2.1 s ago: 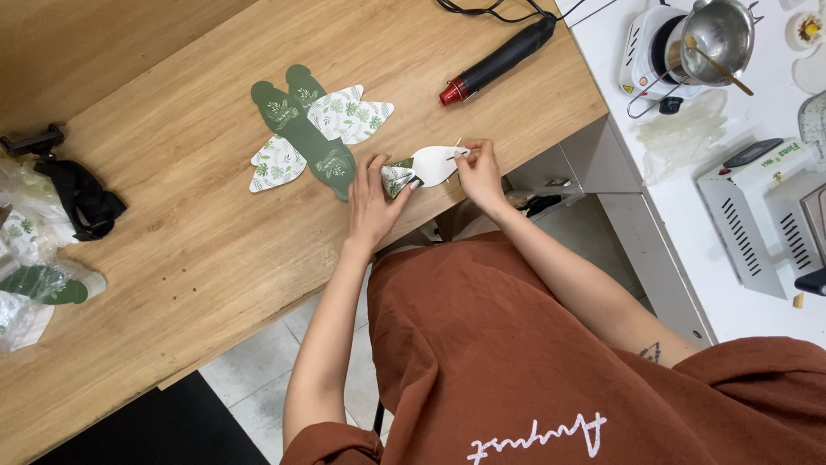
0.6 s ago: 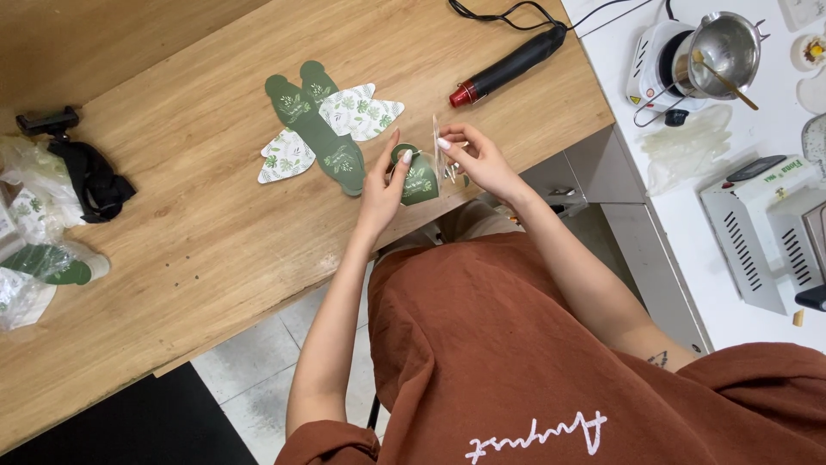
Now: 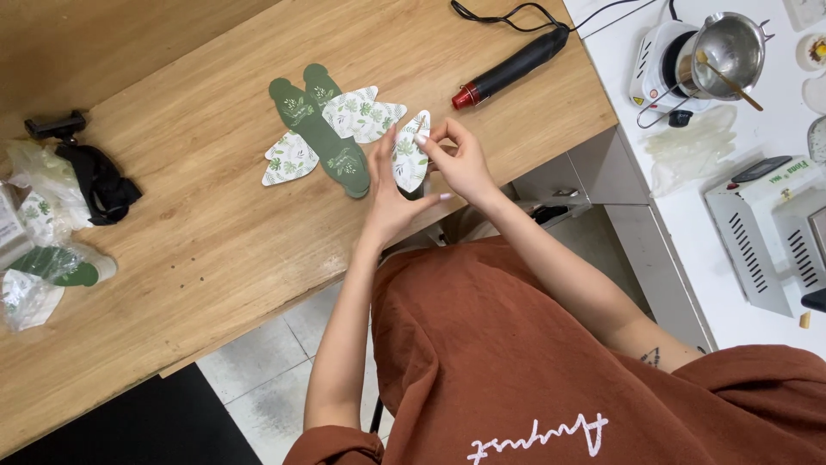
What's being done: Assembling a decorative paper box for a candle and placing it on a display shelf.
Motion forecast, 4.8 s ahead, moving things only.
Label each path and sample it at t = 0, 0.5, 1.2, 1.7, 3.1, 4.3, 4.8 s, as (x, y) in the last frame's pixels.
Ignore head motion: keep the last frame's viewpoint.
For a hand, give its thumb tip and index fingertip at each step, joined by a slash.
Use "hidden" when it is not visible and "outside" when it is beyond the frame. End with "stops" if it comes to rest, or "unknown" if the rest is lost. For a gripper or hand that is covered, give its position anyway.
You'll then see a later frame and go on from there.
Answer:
green and white leaf-print paper box: (412, 165) (400, 173) (404, 171) (403, 172) (398, 175) stops
left hand: (440, 193)/(385, 125) (382, 157)/(373, 129) (383, 174)/(376, 162) (388, 173)/(381, 159) (390, 173)/(394, 177) stops
right hand: (421, 140)/(428, 146) (430, 145)/(426, 140) (420, 166)/(421, 160) (410, 171)/(406, 164) stops

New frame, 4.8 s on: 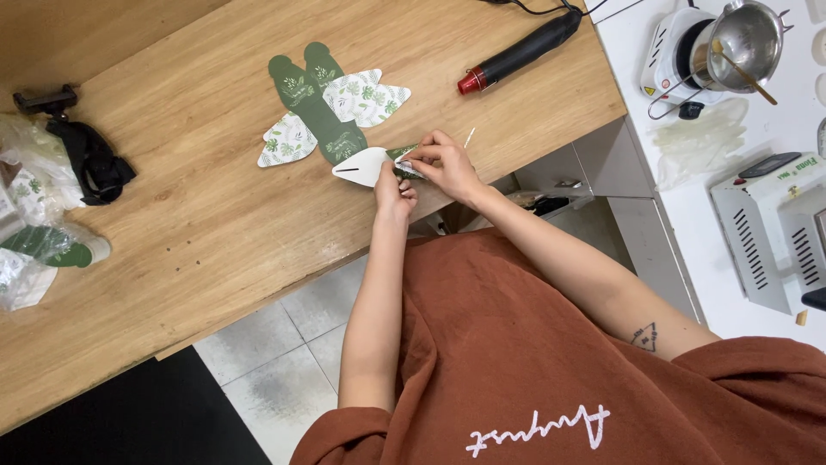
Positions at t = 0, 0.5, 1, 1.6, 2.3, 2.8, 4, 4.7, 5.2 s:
left hand: (391, 160)/(397, 164) (394, 160)/(396, 170) (353, 178)/(334, 185) (391, 171)/(380, 151) (401, 174)/(394, 155) (400, 177)/(397, 155) (412, 180)/(407, 155) (396, 169)/(405, 155) (395, 167)/(404, 162)
right hand: (413, 164)/(407, 155) (413, 165)/(408, 156) (411, 167)/(406, 158) (410, 168)/(405, 158) (414, 167)/(410, 155) (412, 166)/(410, 159) (424, 164)/(427, 160) (425, 164)/(428, 159) (434, 164)/(432, 151)

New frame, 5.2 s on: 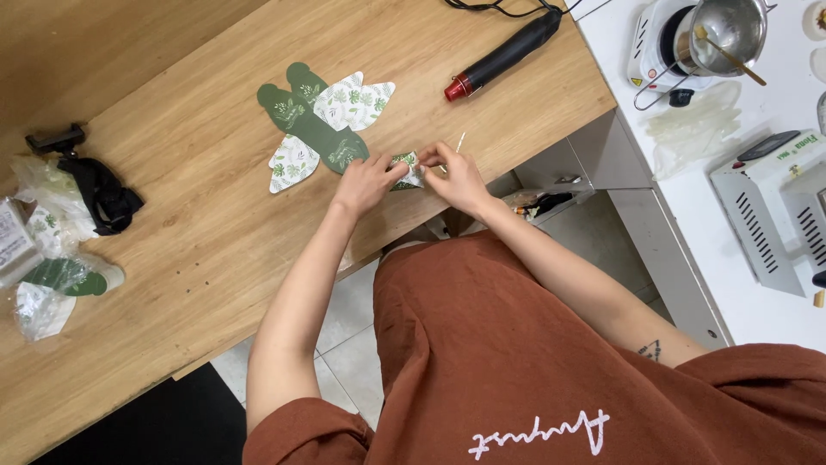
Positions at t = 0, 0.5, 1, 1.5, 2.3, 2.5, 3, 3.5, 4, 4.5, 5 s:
green and white leaf-print paper box: (407, 171) (410, 170) (409, 174) (407, 172) (408, 171) (409, 170) (409, 183) (422, 144) (430, 131) (434, 123) (425, 108)
left hand: (389, 175)/(397, 170) (401, 175)/(405, 169) (405, 180)/(407, 172) (401, 181)/(407, 174) (401, 178)/(408, 169) (403, 177)/(406, 168) (389, 148)/(384, 156) (381, 120)/(393, 121) (399, 134)/(400, 105) (403, 123)/(401, 92) (398, 115)/(369, 90)
right hand: (425, 170)/(421, 157) (426, 170)/(427, 153) (415, 166)/(420, 170) (415, 166)/(420, 168) (415, 164)/(420, 167) (415, 164)/(420, 167) (422, 153)/(417, 136) (427, 152)/(430, 110) (436, 136)/(440, 102) (441, 121)/(440, 97) (408, 118)/(454, 65)

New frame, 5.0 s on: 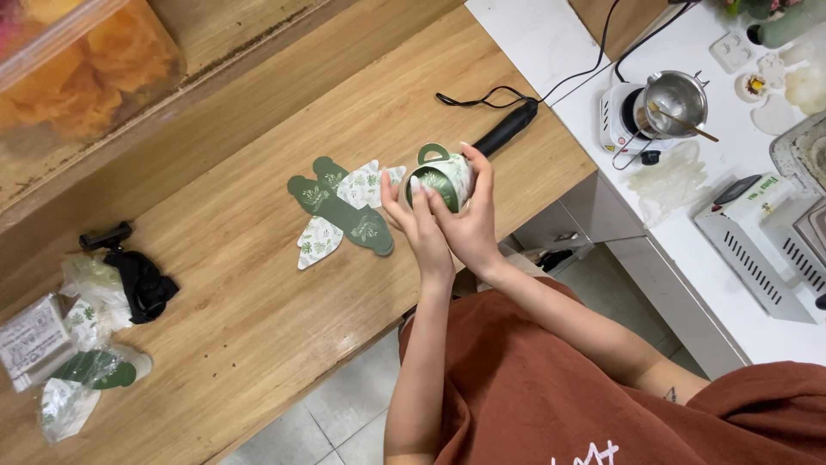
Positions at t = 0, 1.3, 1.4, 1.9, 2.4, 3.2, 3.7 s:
green and white leaf-print paper box: (440, 182) outside outside outside outside outside outside
left hand: (419, 189)/(391, 172) outside outside outside outside outside outside
right hand: (428, 190)/(461, 148) outside outside outside outside outside outside

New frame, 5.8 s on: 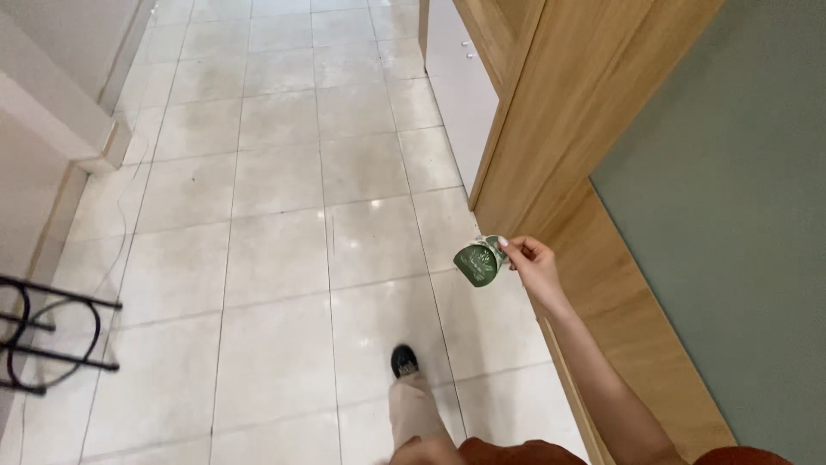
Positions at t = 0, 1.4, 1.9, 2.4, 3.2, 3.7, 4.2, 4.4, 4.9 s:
green and white leaf-print paper box: (479, 262) (461, 20) (484, 1) (483, 6) outside stops
left hand: (374, 421)/(364, 428) (370, 40)/(369, 46) outside outside outside outside outside outside outside
right hand: (508, 248)/(506, 255) (469, 20)/(473, 19) (489, 2)/(491, 4) (488, 6)/(491, 7) outside outside outside outside outside

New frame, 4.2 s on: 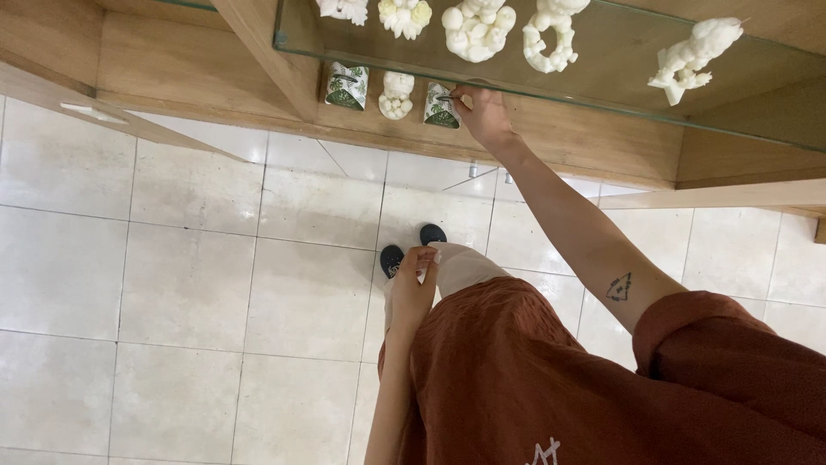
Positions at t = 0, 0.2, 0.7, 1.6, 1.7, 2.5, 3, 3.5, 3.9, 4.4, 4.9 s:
white bear candle with bubble base: (479, 27) (479, 27) (479, 27) (479, 27) (479, 27) (479, 27) (479, 27) (479, 13) (480, 12) (473, 32) (456, 187)
left hand: (434, 262)/(434, 252) (434, 261)/(434, 252) (442, 250)/(445, 243) (472, 217)/(482, 217) (459, 221)/(468, 221) (426, 234)/(435, 231) (420, 238)/(429, 235) (422, 238)/(430, 236) (422, 241)/(430, 240) (423, 224)/(435, 214) (428, 190)/(453, 179)
right hand: (453, 103)/(454, 96) (452, 104)/(454, 94) (471, 130)/(474, 112) (546, 83)/(549, 68) outside outside outside outside outside outside (478, 173)/(476, 159)

